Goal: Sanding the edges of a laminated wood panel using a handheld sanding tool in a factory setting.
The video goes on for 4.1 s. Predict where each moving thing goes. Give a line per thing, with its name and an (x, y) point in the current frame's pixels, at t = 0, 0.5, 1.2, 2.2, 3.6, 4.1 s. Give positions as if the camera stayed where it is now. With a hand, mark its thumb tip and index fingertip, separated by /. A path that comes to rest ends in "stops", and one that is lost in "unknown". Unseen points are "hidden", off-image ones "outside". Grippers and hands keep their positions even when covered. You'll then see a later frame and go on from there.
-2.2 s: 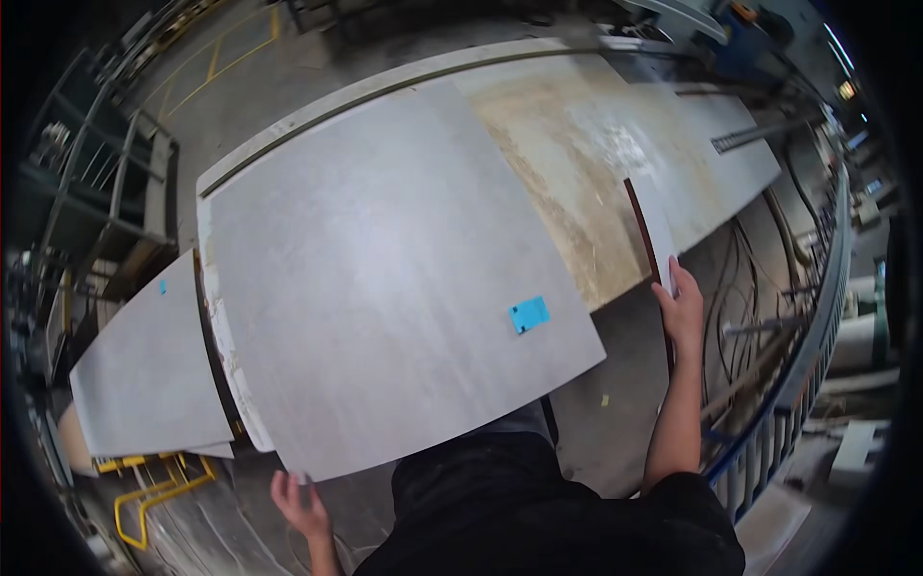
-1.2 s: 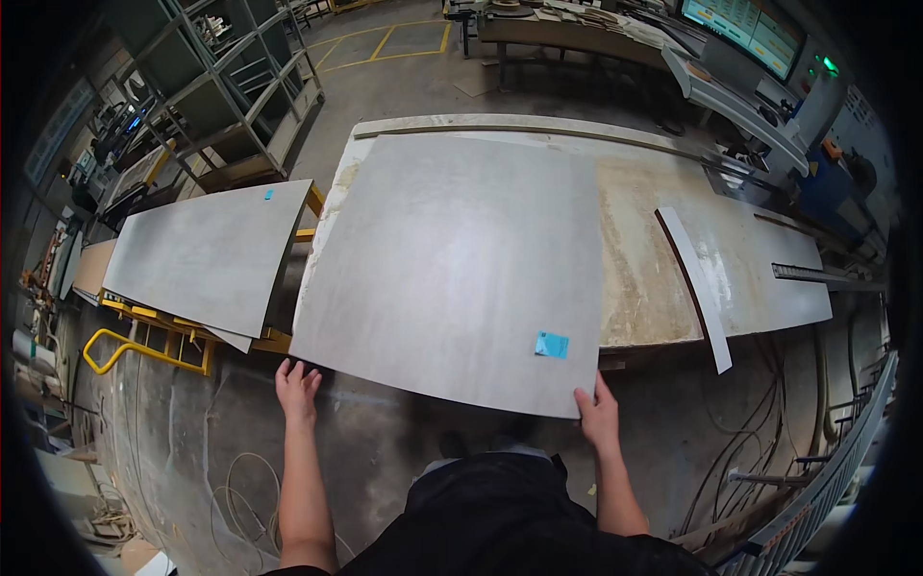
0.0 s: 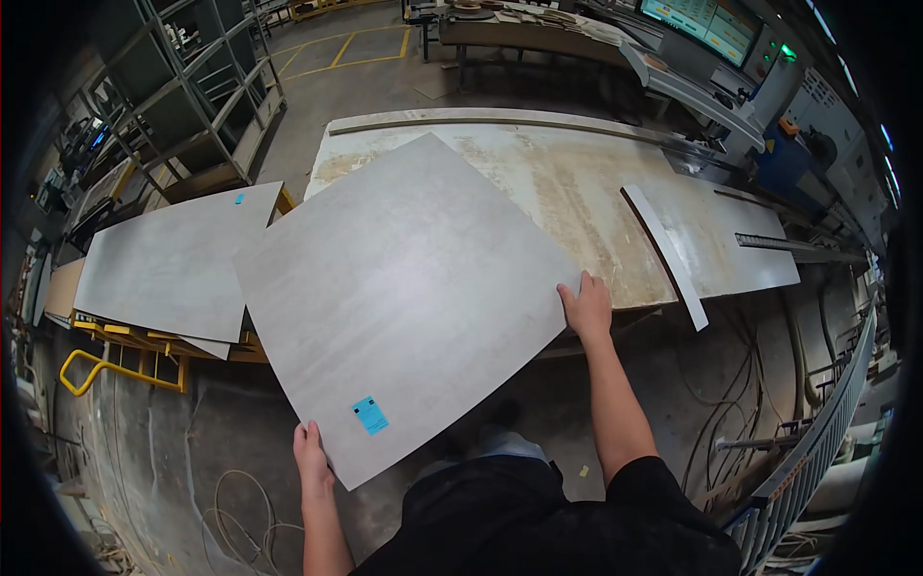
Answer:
grey laminated panel with blue sticker: (404, 281) (405, 297) (410, 300) (425, 297) (440, 293) (451, 284)
left hand: (310, 422)/(317, 415) (262, 391)/(261, 382) (430, 467)/(422, 443) (342, 424)/(306, 392) (287, 433)/(281, 421) (388, 402)/(390, 399)
right hand: (562, 287)/(587, 271) (565, 382)/(584, 372) (475, 447)/(475, 453) (457, 428)/(447, 424) (610, 361)/(609, 357) (661, 270)/(681, 256)

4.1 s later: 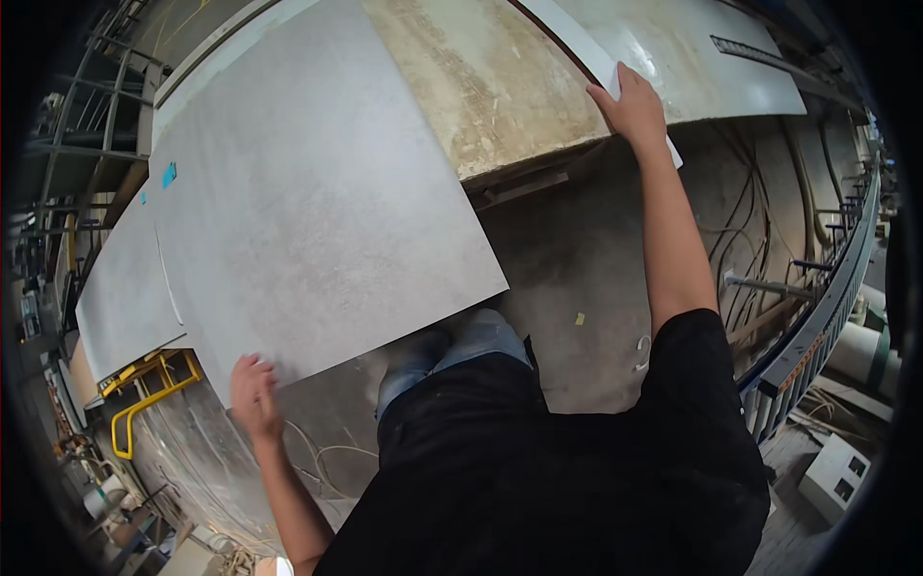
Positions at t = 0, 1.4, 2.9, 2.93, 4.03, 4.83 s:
long sanding block with red sandpaper: (603, 69) (499, 501) (344, 364) (338, 368) (360, 342) (356, 347)
left hand: (264, 371)/(266, 368) (373, 422)/(387, 420) (399, 260)/(418, 203) (400, 260)/(419, 203) (391, 253)/(412, 210) unknown
right hand: (593, 86)/(622, 63) (516, 499)/(529, 471) (344, 353)/(398, 332) (339, 357)/(391, 336) (353, 336)/(399, 318) (355, 340)/(400, 326)

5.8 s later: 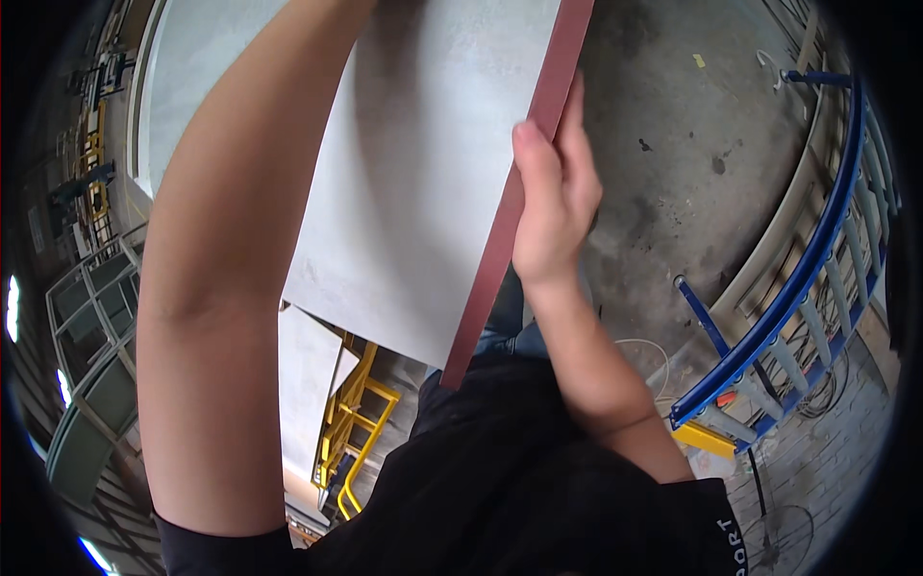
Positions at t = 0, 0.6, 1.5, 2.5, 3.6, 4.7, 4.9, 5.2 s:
long sanding block with red sandpaper: (526, 166) (579, 7) (713, 137) outside outside outside outside outside
right hand: (531, 102)/(564, 56) outside (716, 120)/(717, 93) outside outside outside outside outside

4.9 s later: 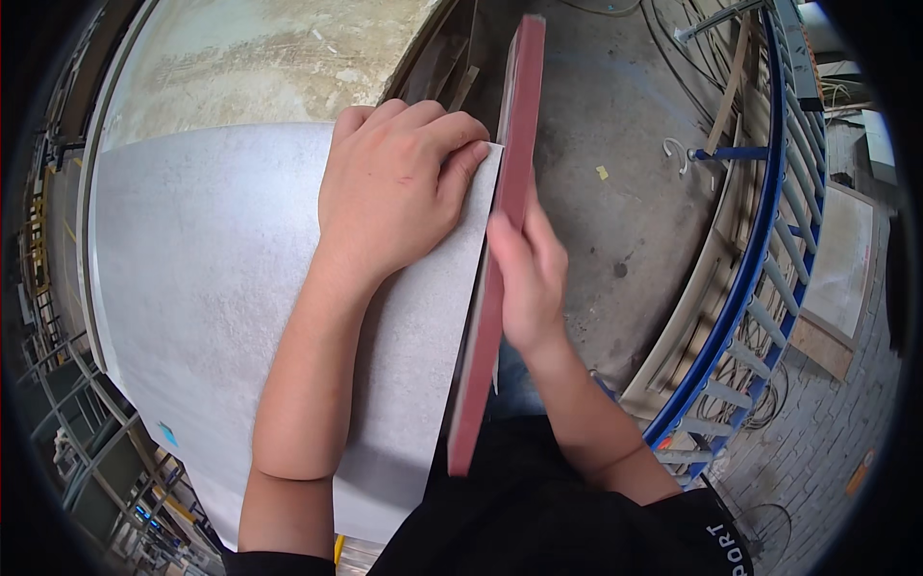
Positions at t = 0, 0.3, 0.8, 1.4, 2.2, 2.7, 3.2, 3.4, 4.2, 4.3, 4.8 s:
long sanding block with red sandpaper: (499, 242) (501, 219) (500, 279) (490, 280) (492, 270) (496, 275) (493, 263) (489, 247) (485, 288) (489, 263) (489, 289)
right hand: (493, 221)/(516, 156) (498, 188)/(509, 136) (489, 277)/(514, 197) (481, 280)/(512, 201) (479, 267)/(512, 186) (483, 278)/(506, 202) (480, 272)/(504, 202) (477, 246)/(494, 184) (474, 295)/(502, 217) (478, 262)/(499, 194) (476, 291)/(503, 214)

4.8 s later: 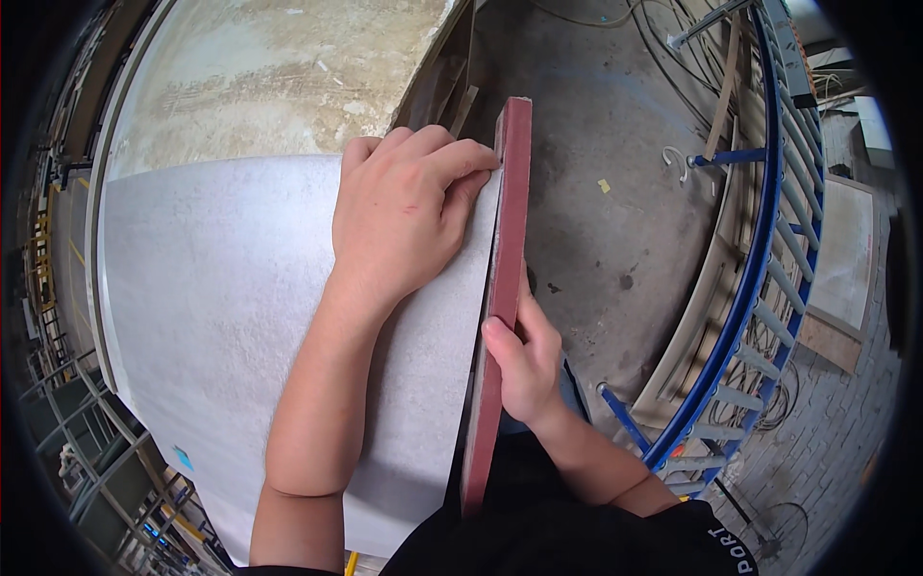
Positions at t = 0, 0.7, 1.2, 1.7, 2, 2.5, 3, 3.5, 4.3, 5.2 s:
long sanding block with red sandpaper: (500, 310) (501, 307) (500, 293) (501, 279) (503, 268) (495, 303) (508, 302) (542, 283) (504, 278) (513, 264)
right hand: (488, 312)/(511, 236) (492, 308)/(515, 232) (491, 298)/(513, 222) (490, 282)/(512, 211) (494, 273)/(517, 203) (486, 298)/(508, 227) (502, 287)/(510, 241) (527, 319)/(554, 242) (490, 302)/(507, 231) (503, 267)/(512, 198)

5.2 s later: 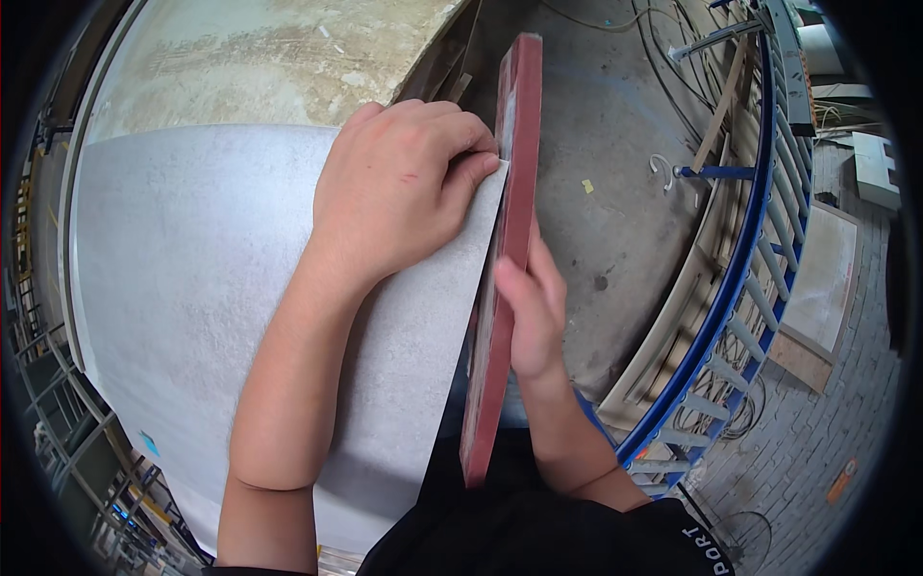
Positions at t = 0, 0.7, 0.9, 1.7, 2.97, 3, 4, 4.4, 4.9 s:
long sanding block with red sandpaper: (505, 264) (508, 263) (502, 282) (517, 315) (736, 270) (737, 268) (679, 236) (652, 211) (650, 203)
left hand: (484, 158)/(472, 155) (484, 156)/(471, 150) (483, 158)/(472, 152) (486, 157)/(467, 151) (475, 137)/(425, 148) (475, 123)/(428, 140) (521, 248)/(519, 211) (575, 281)/(560, 247) (552, 234)/(547, 201)
right hand: (496, 267)/(508, 195) (500, 277)/(508, 205) (487, 292)/(506, 218) (508, 339)/(511, 277) (717, 311)/(709, 264) (718, 311)/(709, 264) (683, 281)/(680, 220) (657, 267)/(658, 198) (645, 243)/(643, 190)

